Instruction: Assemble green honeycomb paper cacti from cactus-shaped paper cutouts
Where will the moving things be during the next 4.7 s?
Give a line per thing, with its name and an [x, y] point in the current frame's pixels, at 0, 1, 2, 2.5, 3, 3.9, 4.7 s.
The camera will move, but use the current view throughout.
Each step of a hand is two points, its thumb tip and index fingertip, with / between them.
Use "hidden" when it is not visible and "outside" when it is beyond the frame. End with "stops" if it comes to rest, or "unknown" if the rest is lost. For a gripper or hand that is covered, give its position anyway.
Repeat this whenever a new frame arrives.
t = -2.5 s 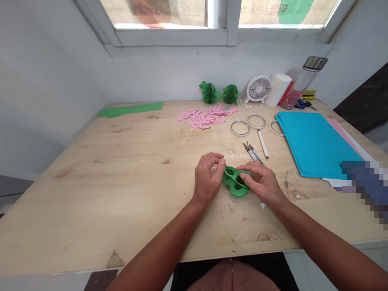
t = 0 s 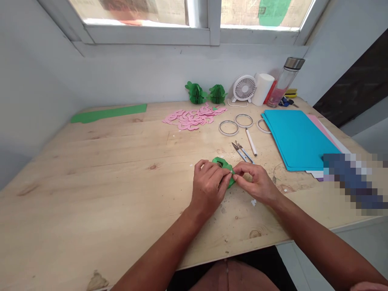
green paper honeycomb cactus: [224, 170] [223, 177] [227, 177] stops
left hand: [229, 175]/[230, 178] [205, 167]/[210, 166] [220, 173]/[227, 169] [220, 174]/[229, 169] [220, 174]/[230, 170] [221, 174]/[227, 174] [221, 173]/[227, 172]
right hand: [235, 176]/[233, 180] [236, 172]/[234, 176] [235, 171]/[235, 175] [233, 169]/[234, 177] [233, 168]/[234, 177] stops

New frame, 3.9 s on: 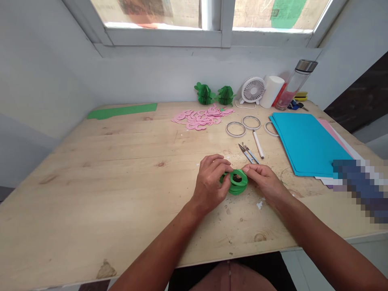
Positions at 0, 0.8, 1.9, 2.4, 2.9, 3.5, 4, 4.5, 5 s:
left hand: [228, 174]/[234, 175] [228, 174]/[234, 173] [230, 175]/[235, 172] [230, 176]/[236, 170] [230, 176]/[236, 169] [230, 176]/[234, 168] stops
right hand: [240, 169]/[242, 179] [241, 167]/[243, 177] [244, 164]/[245, 174] stops

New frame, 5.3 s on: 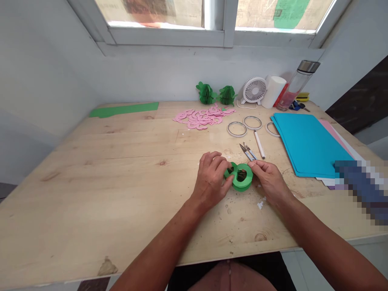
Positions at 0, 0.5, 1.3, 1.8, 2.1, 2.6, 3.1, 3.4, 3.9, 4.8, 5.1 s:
left hand: [231, 174]/[232, 170] [230, 170]/[229, 174] [230, 170]/[231, 176] [233, 174]/[237, 173] [234, 176]/[238, 175] [234, 175]/[235, 177] [235, 177]/[234, 183] [236, 177]/[233, 185] [235, 178]/[232, 186] [231, 189]/[236, 191] [229, 188]/[236, 188]
right hand: [247, 162]/[246, 171] [244, 165]/[245, 174] [246, 162]/[249, 173] [246, 167]/[245, 175] [246, 167]/[245, 176] [243, 170]/[242, 178] [243, 171]/[243, 179] [241, 174]/[244, 182] [240, 177]/[243, 183] [243, 170]/[243, 178] [246, 169]/[244, 173]

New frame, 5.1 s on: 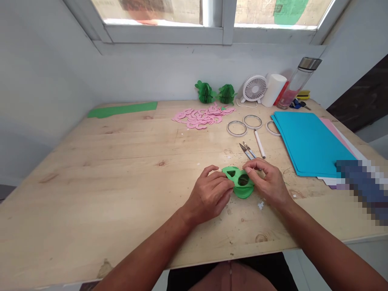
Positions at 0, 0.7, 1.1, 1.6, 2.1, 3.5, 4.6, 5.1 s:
green paper honeycomb cactus: [239, 181] [239, 182] [241, 181] [241, 183] [237, 191] [228, 199] [231, 186] [231, 182]
left hand: [229, 190]/[236, 190] [232, 190]/[237, 188] [239, 198]/[247, 195] [227, 181]/[229, 173] [234, 184]/[232, 177] [225, 173]/[224, 176] [217, 169]/[218, 161] [231, 183]/[230, 164]
right hand: [246, 169]/[244, 173] [248, 172]/[240, 168] [243, 175]/[237, 165] [242, 174]/[239, 162] [240, 182]/[234, 168] [236, 180]/[233, 179] [240, 186]/[230, 166] [240, 182]/[236, 159]

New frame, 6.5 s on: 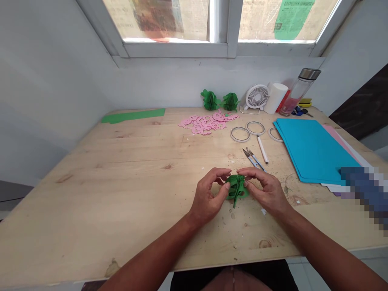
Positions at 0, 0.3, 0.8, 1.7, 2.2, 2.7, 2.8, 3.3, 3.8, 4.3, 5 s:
green paper honeycomb cactus: [236, 188] [236, 190] [238, 192] [244, 198] [243, 198] [253, 194] [253, 196] [247, 194] [244, 189] [243, 185] [236, 181]
left hand: [229, 184]/[232, 175] [228, 183]/[231, 174] [231, 185]/[233, 177] [244, 206]/[238, 189] [245, 202]/[233, 196] [239, 192]/[239, 183] [242, 201]/[244, 178] [247, 218]/[247, 171] [247, 212]/[238, 167] [244, 206]/[236, 167] [238, 194]/[229, 162]
right hand: [245, 182]/[239, 176] [246, 182]/[240, 178] [246, 181]/[242, 181] [242, 184]/[245, 187] [248, 190]/[236, 178] [253, 185]/[242, 165] [255, 185]/[243, 165] [256, 192]/[240, 168] [259, 189]/[246, 162] [255, 184]/[249, 162] [246, 182]/[240, 165]

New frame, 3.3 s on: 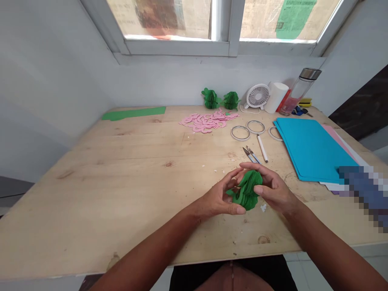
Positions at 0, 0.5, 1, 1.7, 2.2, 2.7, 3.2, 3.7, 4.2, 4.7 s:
green paper honeycomb cactus: [247, 191] [244, 186] [243, 182] [236, 178] [235, 179] [239, 179] [239, 182] [239, 180] [238, 177] [238, 175]
left hand: [246, 213]/[247, 168] [246, 208]/[238, 164] [243, 202]/[236, 165] [238, 191]/[229, 160] [236, 185]/[229, 161] [236, 187]/[226, 158] [236, 187]/[235, 168] [236, 187]/[232, 164] [238, 186]/[232, 165] [238, 193]/[233, 162]
right hand: [256, 189]/[240, 166] [259, 185]/[247, 159] [255, 181]/[249, 160] [246, 180]/[240, 163] [243, 179]/[239, 160] [244, 180]/[240, 162] [246, 182]/[239, 165] [245, 179]/[241, 166] [244, 181]/[241, 161] [247, 173]/[242, 163]

